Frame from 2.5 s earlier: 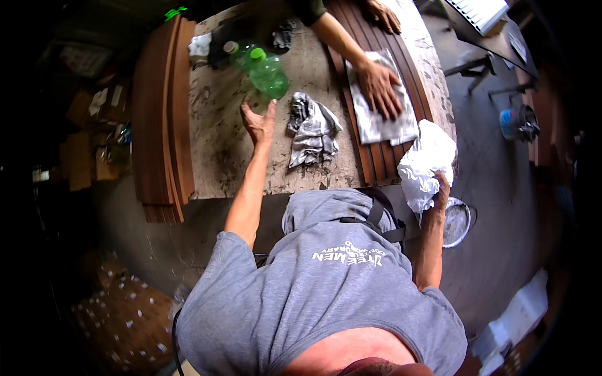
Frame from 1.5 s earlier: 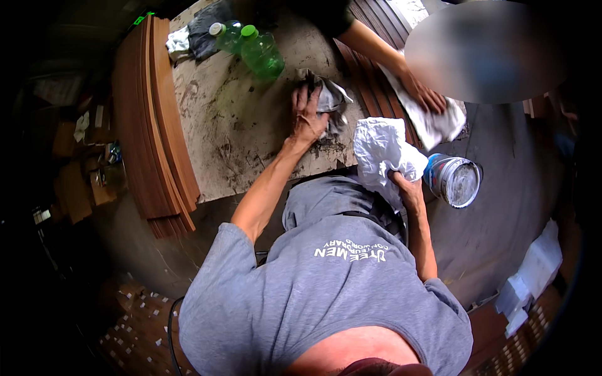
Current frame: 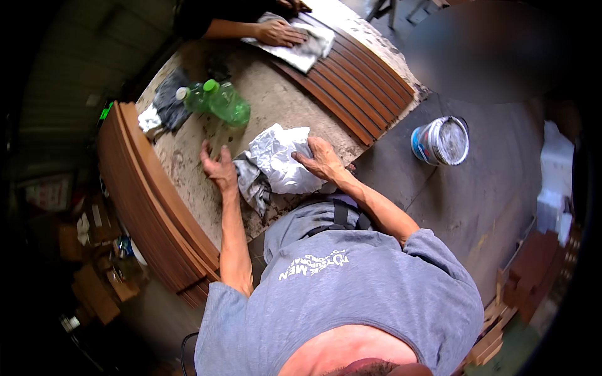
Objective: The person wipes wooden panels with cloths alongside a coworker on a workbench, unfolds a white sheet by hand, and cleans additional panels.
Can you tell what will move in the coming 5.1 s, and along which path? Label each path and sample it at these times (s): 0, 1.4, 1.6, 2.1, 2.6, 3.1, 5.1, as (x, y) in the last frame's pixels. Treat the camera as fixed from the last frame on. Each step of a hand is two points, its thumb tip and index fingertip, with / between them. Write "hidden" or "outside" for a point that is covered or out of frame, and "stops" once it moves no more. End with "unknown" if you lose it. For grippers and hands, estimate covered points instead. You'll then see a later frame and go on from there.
left hand: (223, 145)/(206, 140) (213, 147)/(204, 143) (205, 151)/(196, 148) (196, 177)/(185, 179) (198, 180)/(189, 180) (201, 176)/(190, 177) (203, 180)/(190, 181)
right hand: (299, 154)/(308, 147) (323, 140)/(324, 134) (325, 139)/(326, 133) (327, 146)/(323, 137) (341, 152)/(338, 141) (335, 152)/(333, 143) unknown

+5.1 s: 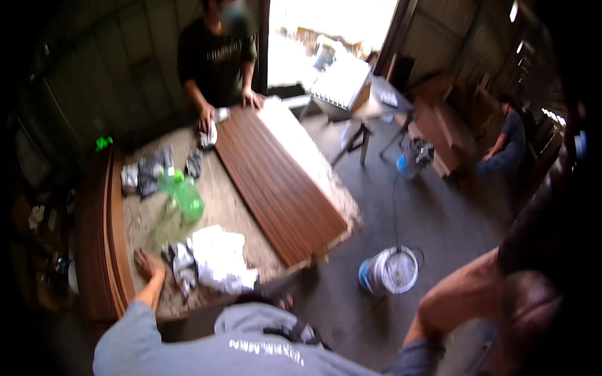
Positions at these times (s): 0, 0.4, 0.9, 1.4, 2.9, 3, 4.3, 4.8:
left hand: (149, 251)/(139, 247) (150, 251)/(140, 245) (147, 255)/(137, 250) (149, 254)/(139, 248) (147, 253)/(138, 244) (147, 253)/(138, 244) (159, 238)/(150, 230) (145, 255)/(137, 249)

